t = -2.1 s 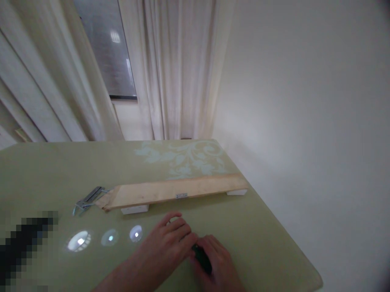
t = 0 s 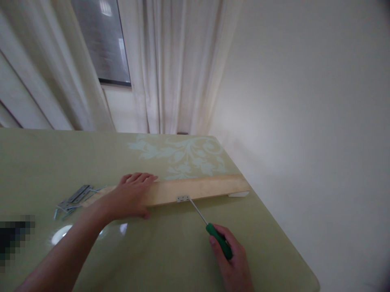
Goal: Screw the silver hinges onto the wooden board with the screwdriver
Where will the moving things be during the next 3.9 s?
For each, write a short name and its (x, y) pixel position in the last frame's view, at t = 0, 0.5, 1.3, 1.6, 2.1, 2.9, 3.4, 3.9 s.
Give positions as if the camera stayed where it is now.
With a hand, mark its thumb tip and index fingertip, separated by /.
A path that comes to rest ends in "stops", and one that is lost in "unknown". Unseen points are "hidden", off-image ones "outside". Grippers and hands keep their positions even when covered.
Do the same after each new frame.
left hand: (148, 209)/(158, 183) (182, 201)/(184, 203) (176, 207)/(184, 197) (178, 198)/(177, 202) stops

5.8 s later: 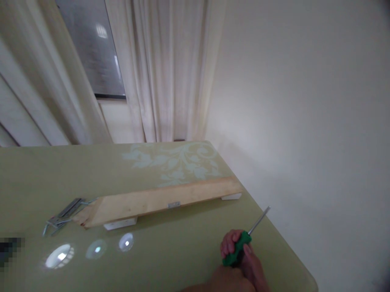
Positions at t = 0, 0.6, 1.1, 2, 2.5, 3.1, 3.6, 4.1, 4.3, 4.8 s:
green-handled screwdriver: (245, 238) (249, 259) (260, 270) (228, 190) (230, 189) (228, 189) stops
left hand: outside outside outside (115, 222)/(135, 192) (113, 226)/(132, 197) (114, 226)/(133, 197) unknown
right hand: (243, 241)/(233, 244) (240, 264)/(232, 263) (232, 237)/(227, 242) (227, 201)/(219, 175) (230, 202)/(223, 182) (233, 202)/(222, 184) (234, 202)/(223, 183) (231, 202)/(222, 183) (231, 201)/(222, 183) (221, 199)/(211, 170)

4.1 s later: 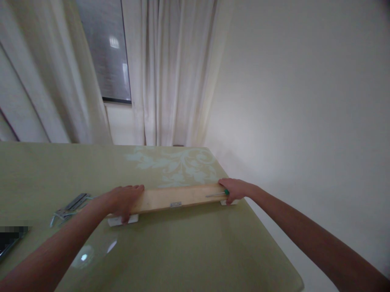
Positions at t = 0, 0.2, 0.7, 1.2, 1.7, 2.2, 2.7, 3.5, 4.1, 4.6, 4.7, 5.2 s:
green-handled screwdriver: (225, 193) (225, 192) (225, 191) (203, 181) (192, 179) (209, 169) (201, 189) (202, 181) (206, 178) (206, 183) (206, 183) (188, 183)
left hand: (124, 223)/(141, 199) (123, 223)/(141, 198) (164, 211)/(169, 178) (167, 208)/(174, 192) (166, 209)/(175, 194) (165, 212)/(175, 189) (162, 211)/(174, 191) (166, 211)/(184, 187) (170, 207)/(185, 191) (178, 198)/(178, 204) (178, 197)/(178, 206) (167, 214)/(179, 187)
right hand: (228, 206)/(220, 189) (228, 205)/(220, 189) (218, 202)/(210, 175) (199, 189)/(198, 173) (196, 185)/(196, 177) (212, 171)/(219, 158) (200, 186)/(200, 177) (206, 182)/(202, 175) (211, 180)/(206, 172) (207, 183)/(204, 171) (206, 183)/(204, 171) (182, 175)/(188, 175)

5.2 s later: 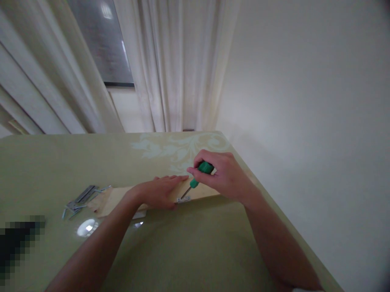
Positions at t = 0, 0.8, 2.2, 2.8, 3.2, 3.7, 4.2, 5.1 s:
green-handled screwdriver: (195, 182) (190, 182) (182, 181) (183, 180) (180, 178) (182, 185) (178, 184) (178, 184)
left hand: (175, 209)/(187, 178) (169, 203)/(180, 180) (169, 203)/(181, 179) (170, 201)/(179, 181) (177, 194)/(181, 190) stops
right hand: (187, 172)/(195, 171) (186, 171)/(193, 173) (169, 170)/(183, 169) (172, 169)/(182, 166) (171, 178)/(172, 166) (172, 174)/(178, 171) (170, 181)/(167, 172) (172, 178)/(170, 172)

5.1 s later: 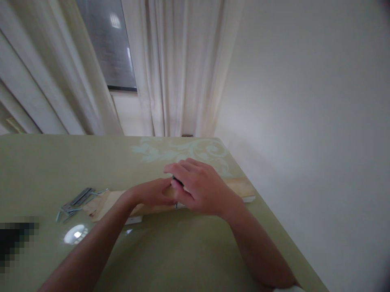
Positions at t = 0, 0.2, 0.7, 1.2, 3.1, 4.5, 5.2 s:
right hand: (172, 183)/(169, 178) (175, 174)/(180, 173) (174, 192)/(169, 182) (173, 179)/(177, 171) (171, 181)/(172, 176) (173, 183)/(168, 173) (171, 187)/(168, 173)

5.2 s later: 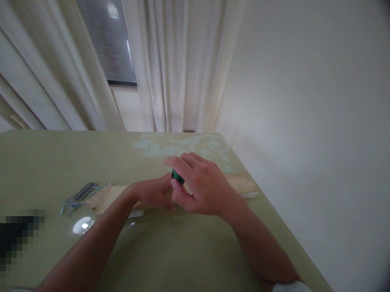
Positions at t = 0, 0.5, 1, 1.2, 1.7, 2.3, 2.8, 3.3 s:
green-handled screwdriver: (177, 178) (189, 173) (188, 173) (187, 174) (185, 174) (184, 173) (184, 173) (182, 179)
right hand: (171, 182)/(168, 168) (189, 170)/(183, 163) (187, 167)/(182, 164) (184, 169)/(180, 165) (183, 171)/(176, 167) (181, 168)/(174, 161) (177, 168)/(175, 161) (167, 177)/(178, 175)

